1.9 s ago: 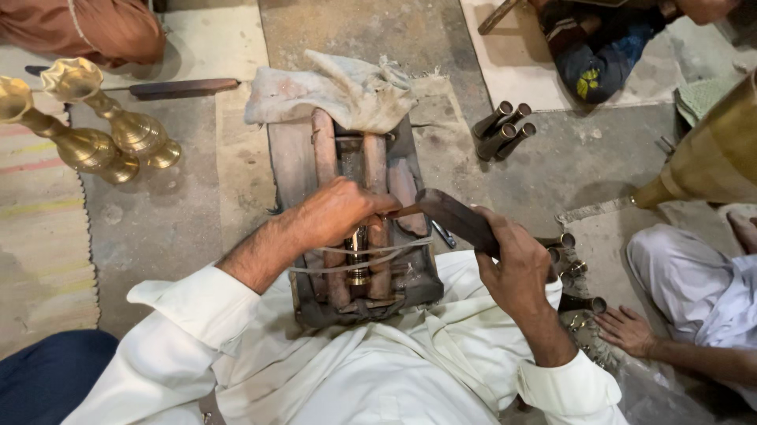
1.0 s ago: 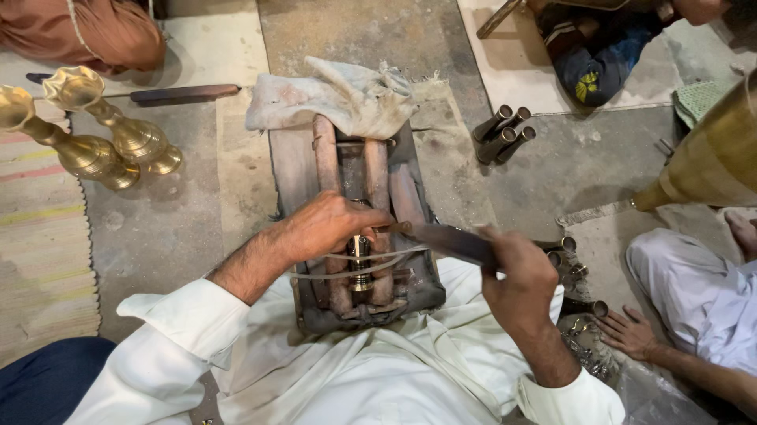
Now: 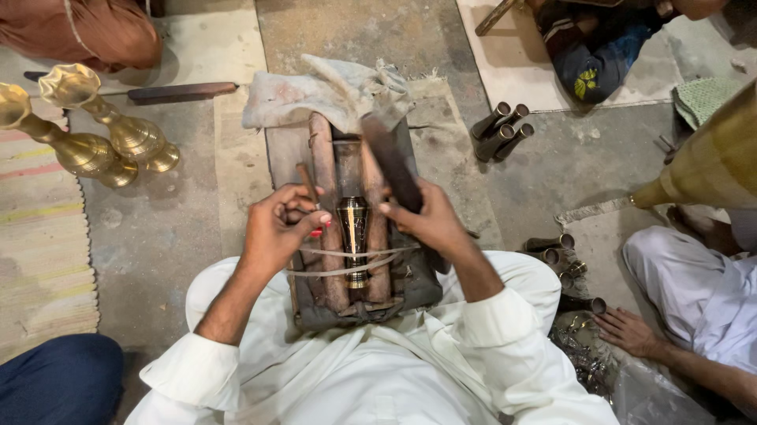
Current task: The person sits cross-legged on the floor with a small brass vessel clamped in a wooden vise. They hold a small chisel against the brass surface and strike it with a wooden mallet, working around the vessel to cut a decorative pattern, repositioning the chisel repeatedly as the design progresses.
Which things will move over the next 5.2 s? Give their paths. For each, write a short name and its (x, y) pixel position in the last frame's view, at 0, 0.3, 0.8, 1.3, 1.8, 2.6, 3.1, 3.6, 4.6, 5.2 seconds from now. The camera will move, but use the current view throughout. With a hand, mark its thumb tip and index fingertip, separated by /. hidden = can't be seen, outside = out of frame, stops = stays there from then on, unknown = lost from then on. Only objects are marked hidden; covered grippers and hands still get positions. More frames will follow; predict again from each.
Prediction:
dark wooden bar mallet: (405, 189) (438, 223) (463, 187) (452, 172) (470, 168) (466, 221) (481, 202) (465, 180) (483, 212) (483, 234)
small chisel: (312, 192) (346, 189) (340, 205) (341, 203) (356, 196) (359, 197) (370, 203) (352, 204) (387, 207) (394, 214)
left hand: (325, 216)/(321, 194) (354, 208)/(347, 186) (357, 211)/(341, 206) (353, 209)/(338, 202) (360, 206)/(354, 189) (362, 214)/(356, 189) (365, 220)/(358, 203) (357, 217)/(346, 203) (374, 221)/(383, 199) (379, 224)/(396, 207)
right hand: (381, 209)/(383, 191) (428, 238)/(419, 213) (452, 184)/(435, 156) (456, 173)/(447, 141) (473, 174)/(464, 150) (447, 239)/(451, 211) (481, 217)/(468, 172) (462, 182)/(438, 148) (483, 231)/(476, 188) (478, 249)/(485, 214)

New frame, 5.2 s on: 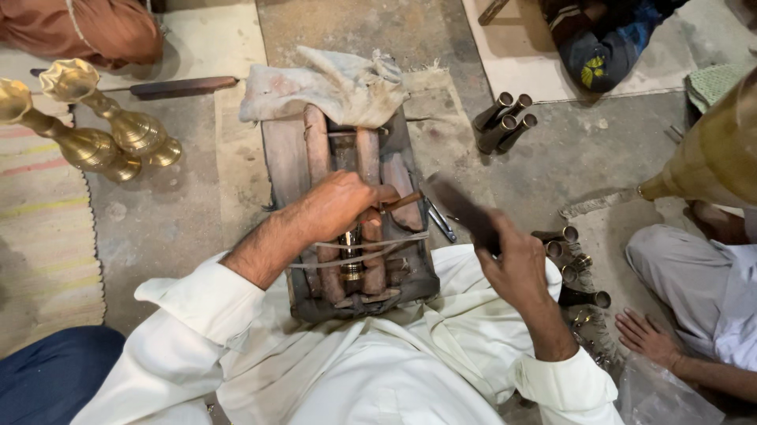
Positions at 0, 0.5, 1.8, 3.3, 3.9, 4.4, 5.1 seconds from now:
dark wooden bar mallet: (483, 227) (480, 244) (461, 166) (483, 226) (483, 234) (479, 224) (424, 148)
small chisel: (392, 207) (389, 213) (330, 200) (390, 209) (389, 215) (357, 205) (342, 212)
left hand: (377, 217)/(393, 200) (367, 220)/(391, 205) (342, 208)/(332, 196) (371, 222)/(389, 201) (374, 229)/(389, 210) (352, 220)/(357, 194) (352, 225)/(339, 211)
right hand: (477, 241)/(485, 206) (475, 262)/(479, 224) (450, 173)/(421, 151) (483, 240)/(483, 204) (479, 239)/(489, 212) (479, 237)/(475, 204) (433, 164)/(411, 130)

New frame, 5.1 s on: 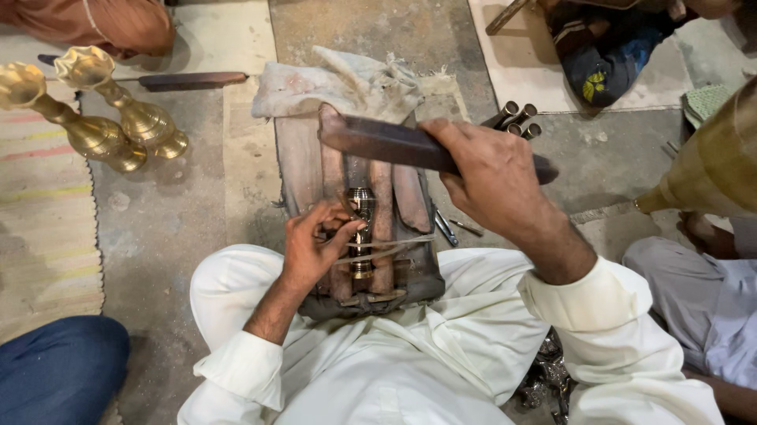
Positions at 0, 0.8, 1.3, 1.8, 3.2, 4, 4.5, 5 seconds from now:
dark wooden bar mallet: (438, 151) (499, 193) (516, 202) (494, 222) (483, 216) (506, 230) (480, 247) (377, 198)
small chisel: (349, 211) (386, 206) (389, 212) (370, 207) (395, 211) (398, 222) (391, 214) (311, 233)
left hand: (359, 225)/(346, 210) (373, 222)/(381, 203) (371, 228)/(387, 208) (367, 221)/(367, 195) (375, 225)/(389, 206) (384, 236)/(400, 215) (374, 228)/(397, 206) (325, 253)/(319, 232)
right hand: (445, 167)/(426, 133) (499, 213)/(486, 171) (494, 215)/(508, 192) (492, 237)/(485, 199) (481, 227)/(480, 192) (478, 240)/(492, 214) (471, 257)/(478, 230) (355, 212)/(368, 183)

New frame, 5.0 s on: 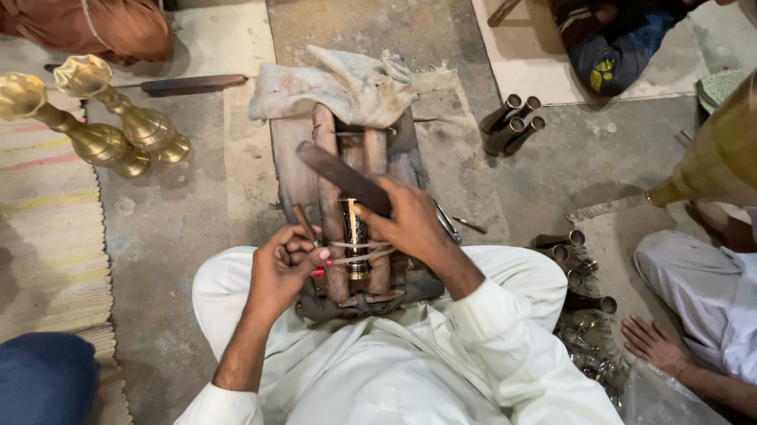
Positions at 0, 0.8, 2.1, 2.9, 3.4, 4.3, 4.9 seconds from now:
dark wooden bar mallet: (375, 197) (434, 178) (477, 188) (496, 210) (418, 200) (442, 198) (473, 252)
small chisel: (311, 234) (345, 218) (372, 215) (392, 213) (321, 222) (310, 241) (328, 213)
left hand: (325, 253)/(319, 232) (352, 227)/(342, 211) (366, 230)/(365, 207) (381, 229)/(385, 217) (334, 241)/(328, 222) (327, 261)/(321, 242) (343, 230)/(335, 210)
right hand: (353, 212)/(366, 182) (420, 197)/(421, 164) (480, 196)/(463, 166) (491, 218)/(490, 192) (397, 215)/(405, 190) (419, 209)/(428, 213) (463, 258)/(454, 243)

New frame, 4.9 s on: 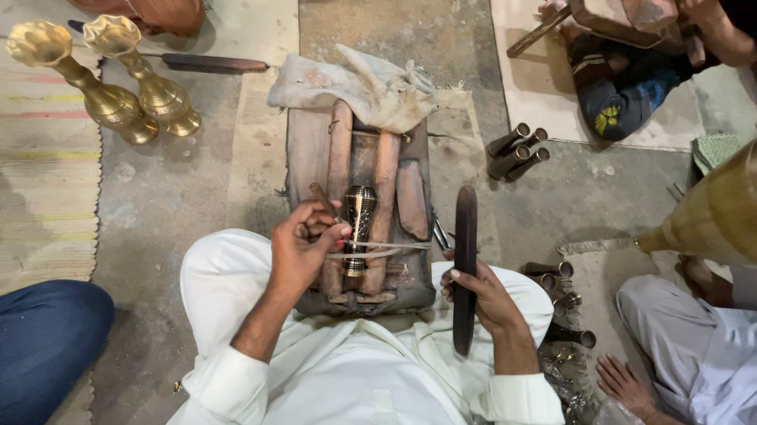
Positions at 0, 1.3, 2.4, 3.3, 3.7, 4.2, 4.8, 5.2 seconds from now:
dark wooden bar mallet: (465, 269) (456, 201) (496, 222) (366, 192) (371, 184) (426, 180) (463, 196) (449, 197)
small chisel: (330, 209) (347, 226) (398, 214) (300, 221) (317, 215) (344, 217) (334, 230) (334, 232)
left hand: (342, 228)/(337, 206) (360, 233)/(346, 224) (377, 229)/(385, 216) (312, 247)/(306, 223) (334, 230)/(328, 209) (354, 227)/(343, 214) (353, 233)/(342, 228) (349, 226)/(330, 227)
right hand: (454, 273)/(447, 257) (461, 203)/(455, 175) (490, 237)/(490, 203) (344, 207)/(367, 186) (352, 206)/(373, 180) (422, 201)/(422, 163) (446, 197)/(432, 180) (448, 196)/(438, 174)

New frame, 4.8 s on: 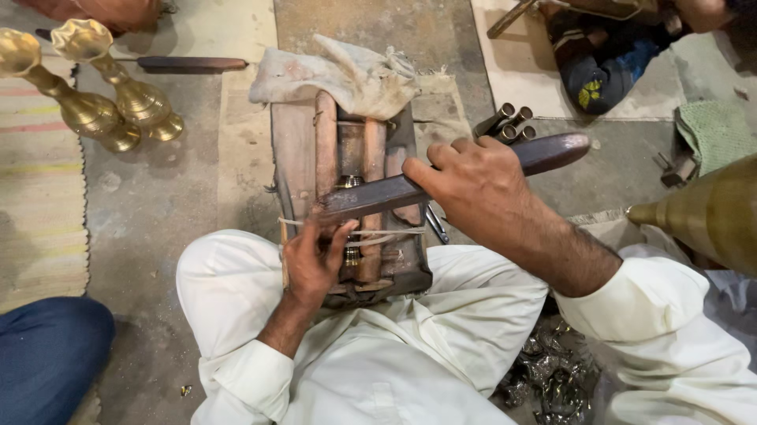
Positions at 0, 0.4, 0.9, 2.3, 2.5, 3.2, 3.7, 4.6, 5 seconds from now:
dark wooden bar mallet: (452, 178) (439, 179) (466, 173) (483, 203) (495, 199) (360, 190) (365, 189) (404, 215) (402, 237)
small chisel: (328, 223) (327, 226) (347, 209) (386, 203) (389, 205) (322, 242) (328, 241) (309, 207) (289, 235)
left hand: (347, 225)/(335, 221) (343, 218)/(323, 221) (357, 215)/(348, 201) (369, 220)/(374, 204) (377, 221)/(384, 205) (340, 257)/(330, 241) (345, 253)/(334, 238) (323, 225)/(316, 207) (301, 248)/(296, 229)
right hand: (436, 180)/(420, 164) (437, 178)/(426, 158) (464, 178)/(448, 156) (484, 214)/(478, 183) (479, 218)/(486, 193) (344, 205)/(361, 186) (343, 204)/(364, 173) (386, 224)/(385, 212) (381, 247)/(385, 236)

